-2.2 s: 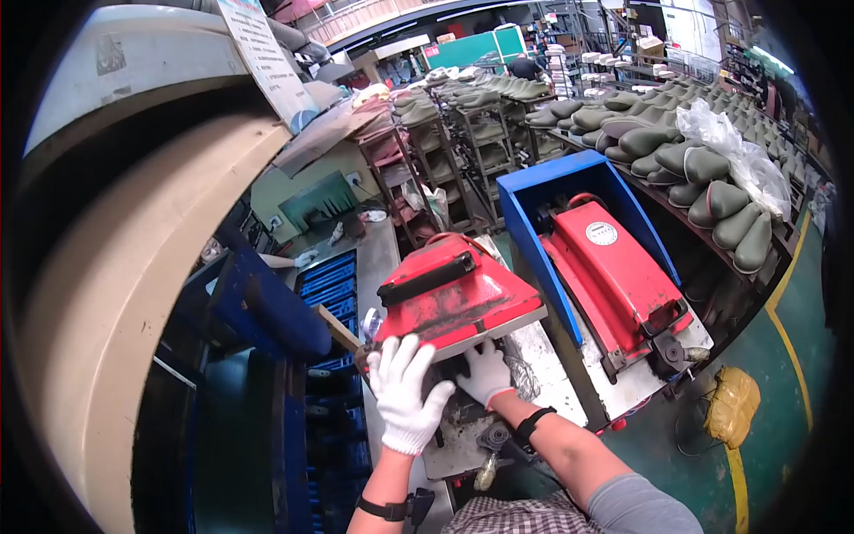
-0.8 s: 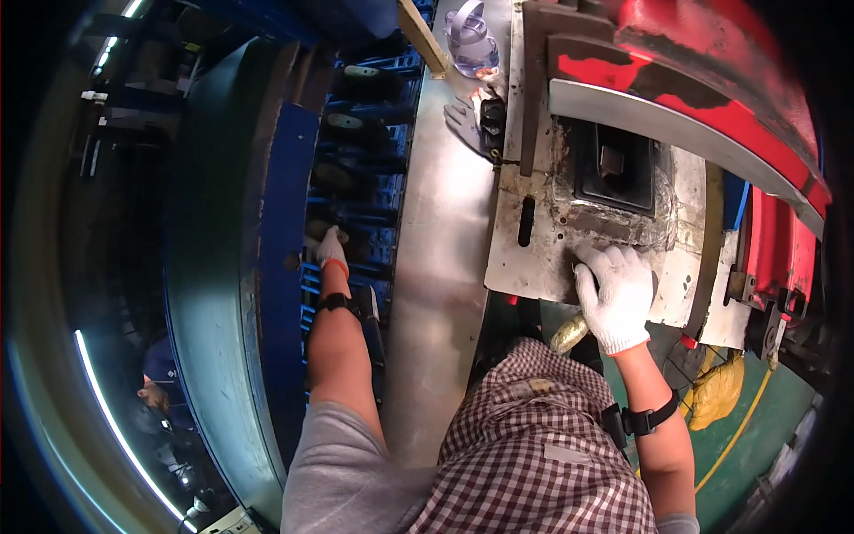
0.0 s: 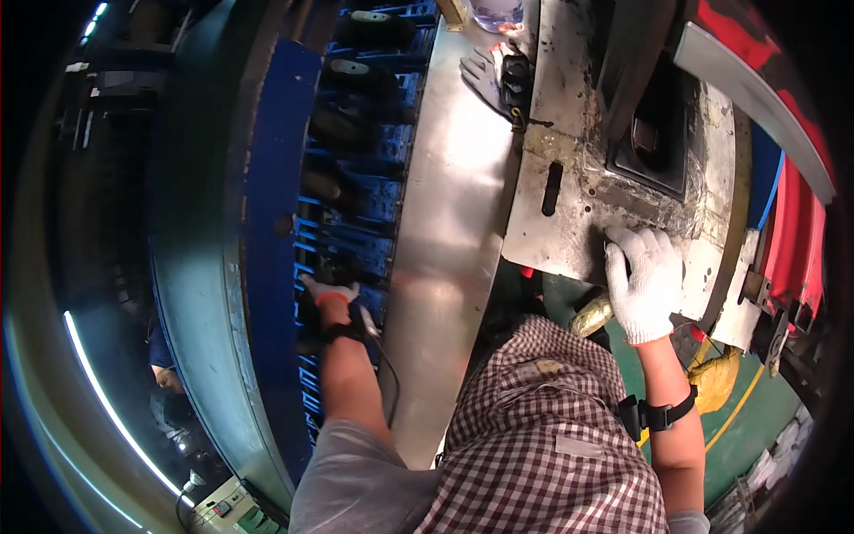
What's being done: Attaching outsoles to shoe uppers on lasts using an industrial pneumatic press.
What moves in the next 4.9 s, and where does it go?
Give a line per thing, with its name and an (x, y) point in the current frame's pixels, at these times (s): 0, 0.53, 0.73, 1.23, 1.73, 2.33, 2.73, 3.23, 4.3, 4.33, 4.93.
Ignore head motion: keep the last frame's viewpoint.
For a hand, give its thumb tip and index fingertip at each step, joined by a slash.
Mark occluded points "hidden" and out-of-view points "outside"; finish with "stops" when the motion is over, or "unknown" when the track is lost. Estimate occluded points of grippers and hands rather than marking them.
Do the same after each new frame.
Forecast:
red press lid: (761, 80) (761, 80) (761, 80) (761, 80) hidden (703, 91) (690, 77) (709, 91) (804, 176) stops
red press lid: (798, 240) (798, 240) (798, 240) (798, 240) (798, 240) (798, 240) (798, 240) (798, 240) (799, 194) stops
tape-wrapped locking lever: (591, 316) (591, 316) (591, 316) (591, 316) (591, 316) (591, 316) (600, 326) (648, 289) hidden hidden hidden
tape-wrapped locking lever: (774, 366) (774, 366) (774, 366) (774, 366) (774, 366) (774, 366) (774, 366) (774, 366) (768, 348) (768, 349) (745, 362)
olive shoe with black sole: (334, 271) (395, 304) (503, 256) (642, 120) (618, 100) hidden hidden hidden hidden hidden hidden
left hand: (307, 271)/(327, 265) (370, 312)/(391, 286) (462, 302)/(492, 242) unknown
right hand: (614, 247)/(617, 234) (606, 258)/(607, 243) (536, 337)/(559, 237) (639, 102)/(660, 69) (616, 114)/(645, 76) (604, 318)/(591, 296) (609, 285)/(589, 291) (700, 310)/(700, 280) (772, 318)/(763, 321) (772, 321)/(763, 323) (744, 340)/(737, 343)

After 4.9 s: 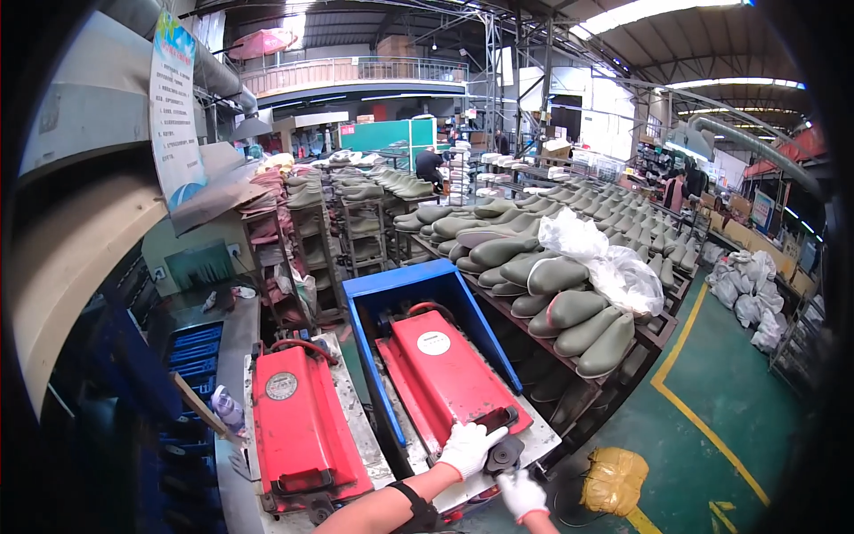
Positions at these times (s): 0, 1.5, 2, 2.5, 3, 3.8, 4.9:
red press lid: (448, 374) (458, 313) stops
olive shoe with black sole: hidden (457, 400) (367, 467) (276, 527) outside outside hidden
left hand: (484, 446)/(504, 431) (446, 423)/(442, 389) (373, 499)/(368, 480) outside/(270, 526) outside unknown
right hand: (502, 477)/(519, 478) (467, 385)/(462, 388) (409, 481)/(388, 462) (340, 526)/(329, 507) (368, 529)/(352, 516) (377, 525)/(357, 515) outside/(325, 509)

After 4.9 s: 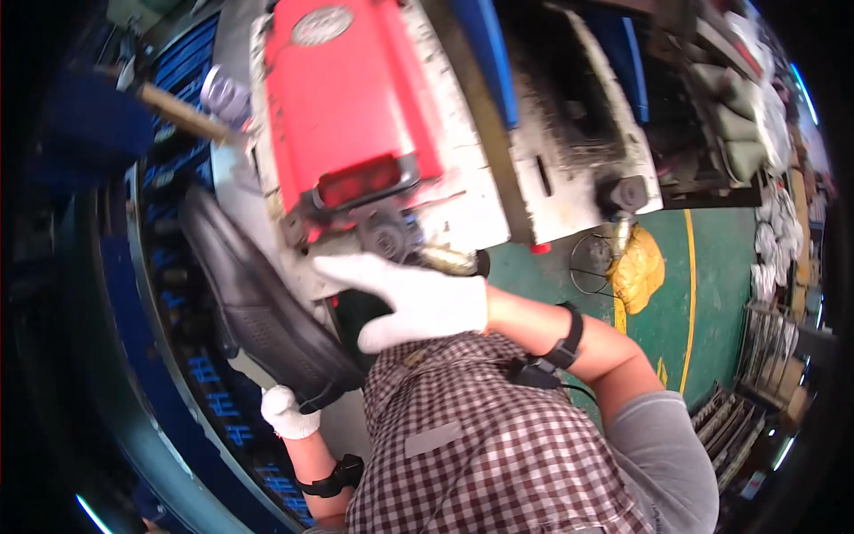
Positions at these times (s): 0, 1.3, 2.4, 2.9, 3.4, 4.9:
red press lid: (721, 40) outside (560, 43) (567, 50) (561, 44) (613, 53)
tape-wrapped locking lever: (621, 238) (621, 238) (648, 250) (661, 221) stops
olive shoe with black sole: (267, 307) (544, 60) hidden hidden hidden hidden
right hand: (364, 339)/(327, 260) (544, 83)/(562, 54) (623, 240)/(606, 247) (617, 182)/(612, 185) (616, 173)/(612, 178) (620, 172)/(615, 173)

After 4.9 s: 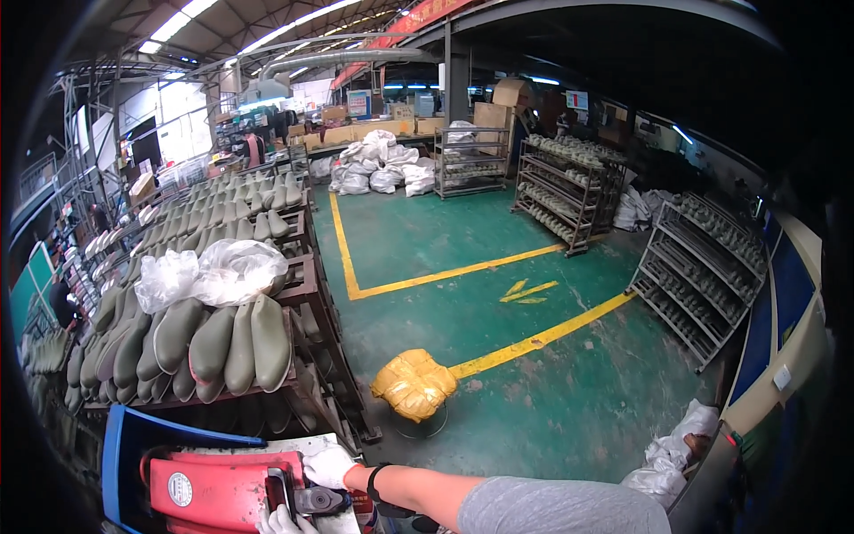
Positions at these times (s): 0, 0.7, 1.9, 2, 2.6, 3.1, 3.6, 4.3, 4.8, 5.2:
left hand: (303, 516)/(288, 506) (298, 515)/(285, 496) (433, 521)/(436, 518) (438, 517)/(442, 514) (425, 491)/(434, 490) (413, 475)/(425, 476) (412, 479)/(423, 476) outside outside outside
right hand: (307, 468)/(310, 466) (303, 470)/(307, 468) (307, 469)/(313, 468) (305, 469)/(312, 467) (307, 469)/(315, 467) (308, 469)/(316, 468) (309, 467)/(316, 467) (310, 467)/(312, 461) outside outside

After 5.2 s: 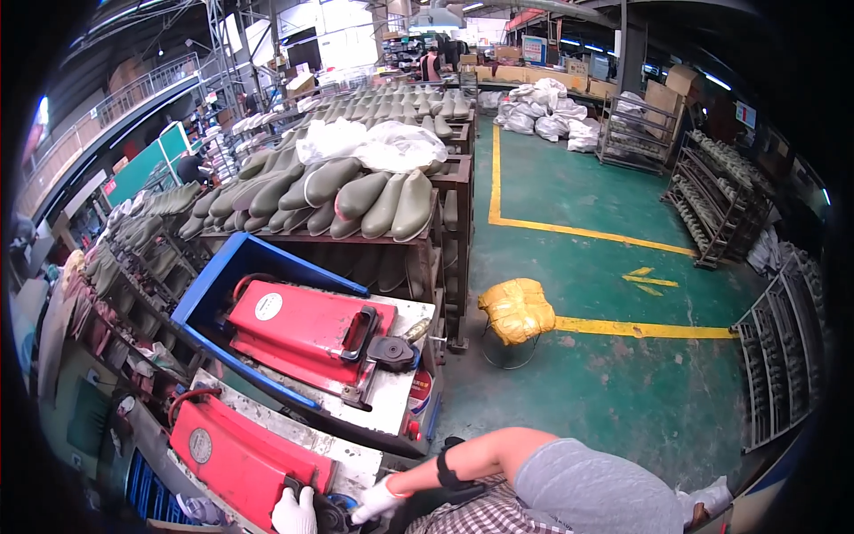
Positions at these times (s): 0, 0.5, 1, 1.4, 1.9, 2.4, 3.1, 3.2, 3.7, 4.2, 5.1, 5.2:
red press lid: (243, 461) (239, 464) (223, 465) (188, 454) (197, 465) stops
tape-wrapped locking lever: (363, 514) outside outside stops
olive shoe with black sole: hidden hidden hidden hidden (259, 486) outside outside outside hidden hidden hidden hidden
left hand: (310, 490)/(294, 488) (309, 489)/(300, 499) (255, 496)/(236, 485) (226, 512)/(186, 495) outside outside outside outside outside outside outside outside
right hand: (350, 520)/(372, 518) outside (331, 527)/(343, 524) (271, 507)/(248, 476) (271, 494)/(259, 461) outside (322, 528)/(314, 518) (327, 527)/(322, 515) (324, 529)/(330, 519) (328, 529)/(330, 519) outside/(335, 524) outside/(336, 525)

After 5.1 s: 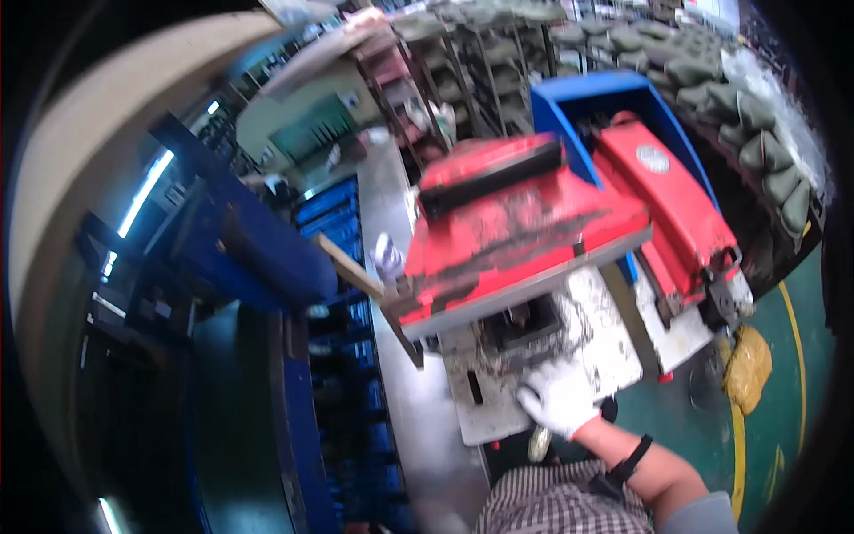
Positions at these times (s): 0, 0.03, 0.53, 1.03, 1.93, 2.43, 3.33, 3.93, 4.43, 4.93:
red press lid: (514, 234) (514, 234) (514, 234) (514, 234) (514, 234) (524, 222) (509, 263) (515, 265) (535, 267) (560, 253)
tape-wrapped locking lever: (539, 443) (539, 443) (539, 443) (539, 443) (539, 443) (539, 443) (537, 432) (594, 409) (593, 391) hidden
olive shoe with black sole: hidden hidden (372, 509) (372, 501) (509, 282) (493, 290) hidden hidden hidden hidden
left hand: (378, 377)/(372, 377) (381, 385)/(376, 383) (364, 503)/(376, 499) (379, 518)/(385, 506) (429, 357)/(401, 284) (532, 160)/(522, 135) (568, 346)/(551, 338) (566, 346)/(546, 341) (560, 335)/(542, 332) (646, 292)/(641, 275)
right hand: (523, 394)/(535, 387) (522, 395)/(535, 388) (532, 375)/(532, 366) (530, 378)/(532, 369) (500, 285)/(510, 241) (491, 300)/(501, 258) (549, 438)/(536, 430) (588, 396)/(572, 410) (689, 316)/(687, 306) (723, 287)/(726, 294)

